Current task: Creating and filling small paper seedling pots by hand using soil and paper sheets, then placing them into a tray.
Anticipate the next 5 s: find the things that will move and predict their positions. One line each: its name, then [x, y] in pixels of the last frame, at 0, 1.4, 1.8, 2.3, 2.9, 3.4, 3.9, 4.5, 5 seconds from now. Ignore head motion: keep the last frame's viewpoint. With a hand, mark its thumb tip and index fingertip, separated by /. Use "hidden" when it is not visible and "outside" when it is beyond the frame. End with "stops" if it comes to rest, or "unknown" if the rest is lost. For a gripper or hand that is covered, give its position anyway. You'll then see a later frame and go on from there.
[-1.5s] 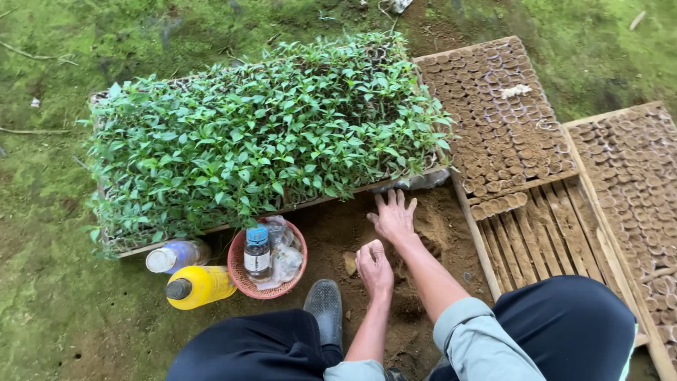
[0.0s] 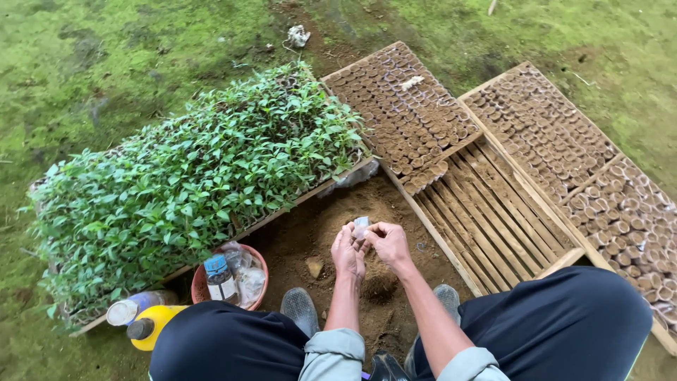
left hand: [345, 226]/[351, 224] [348, 235]/[349, 233] [346, 236]/[348, 234] [347, 236]/[350, 234] [349, 235]/[351, 233] [349, 234]/[352, 233] [350, 235]/[352, 233] [350, 234]/[352, 233] [356, 235]/[352, 233]
right hand: [364, 235]/[363, 234] [379, 229]/[379, 224] [363, 248]/[366, 242] [371, 248]/[368, 244] [366, 228]/[363, 223] [372, 228]/[363, 223] [375, 230]/[363, 227] [370, 230]/[363, 230] [368, 237]/[367, 243]

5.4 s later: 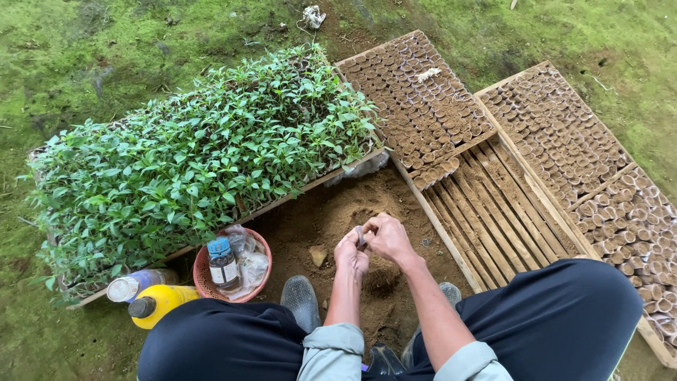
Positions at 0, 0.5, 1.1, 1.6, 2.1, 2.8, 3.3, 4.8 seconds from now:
right hand: [369, 237]/[364, 235] [369, 240]/[365, 239] [368, 240]/[367, 246] [368, 254]/[366, 260] [382, 217]/[381, 215] [374, 221]/[368, 217] [377, 225]/[369, 220] [371, 252]/[370, 240]

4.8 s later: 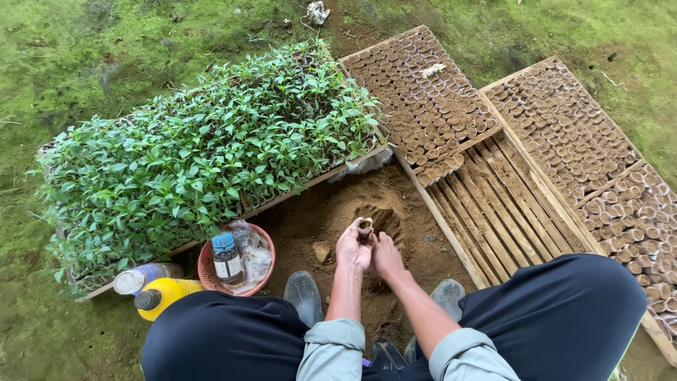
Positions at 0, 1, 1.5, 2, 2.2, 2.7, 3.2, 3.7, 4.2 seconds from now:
right hand: [374, 249]/[373, 238] [376, 219]/[374, 214] [378, 221]/[373, 216] [380, 228]/[368, 223] [378, 232]/[364, 226] [380, 241]/[378, 232] [374, 258]/[372, 256] [383, 215]/[383, 210] [375, 221]/[368, 215]

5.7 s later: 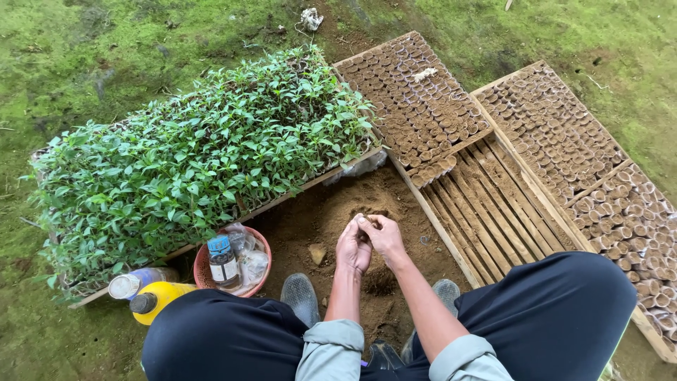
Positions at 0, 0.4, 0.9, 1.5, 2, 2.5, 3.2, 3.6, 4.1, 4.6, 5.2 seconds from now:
right hand: [356, 221]/[361, 219] [367, 209]/[367, 211] [363, 245]/[365, 241] [370, 257]/[364, 258] [370, 218]/[367, 212] [369, 214]/[365, 210] [364, 214]/[364, 216] [369, 213]/[368, 217] [370, 212]/[368, 220] [371, 251]/[373, 247] [374, 230]/[373, 224]

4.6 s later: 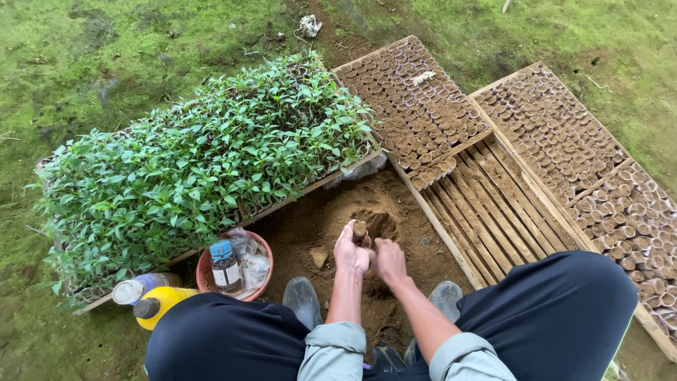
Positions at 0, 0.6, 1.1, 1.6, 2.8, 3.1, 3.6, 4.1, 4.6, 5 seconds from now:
small translucent seedling pot sleeve: [360, 229] [359, 229] [365, 229] [371, 227] [396, 224] [415, 217] [455, 179] [458, 153] stops
left hand: [345, 224]/[352, 220] [345, 222]/[352, 219] [350, 223]/[356, 218] [363, 218]/[365, 214] [377, 210]/[394, 216] [397, 215]/[400, 218] [416, 251]/[412, 247] stops
right hand: [373, 255]/[375, 251] [376, 235]/[375, 228] [374, 222]/[373, 218] [375, 222]/[375, 220] [398, 219]/[400, 217] [416, 216]/[417, 215] [452, 182]/[451, 178] [454, 157]/[453, 158] [446, 158]/[448, 157] [446, 159]/[449, 156]

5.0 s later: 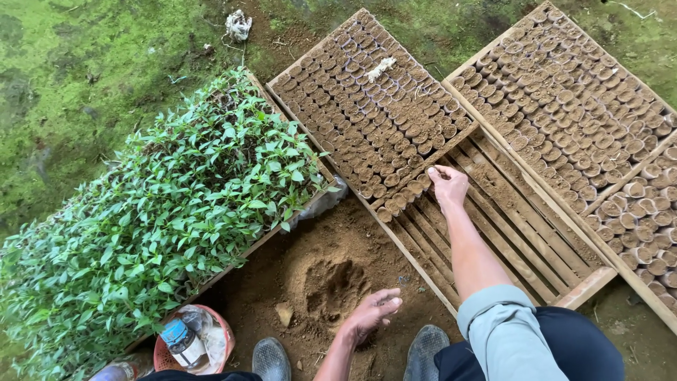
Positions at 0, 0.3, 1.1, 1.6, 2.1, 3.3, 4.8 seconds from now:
small translucent seedling pot sleeve: hidden hidden hidden hidden hidden [320, 242] [349, 287]
left hand: [401, 303]/[401, 290] [392, 298]/[391, 286] [314, 288]/[332, 293] [312, 290]/[324, 298] [316, 292]/[313, 288] [316, 291]/[316, 287] [348, 300]/[351, 297]
right hand: [431, 173]/[435, 166] [440, 175]/[449, 170] [342, 281]/[340, 280] [326, 252]/[327, 244] [323, 237]/[325, 219] [329, 250]/[333, 249] [353, 294]/[350, 291]

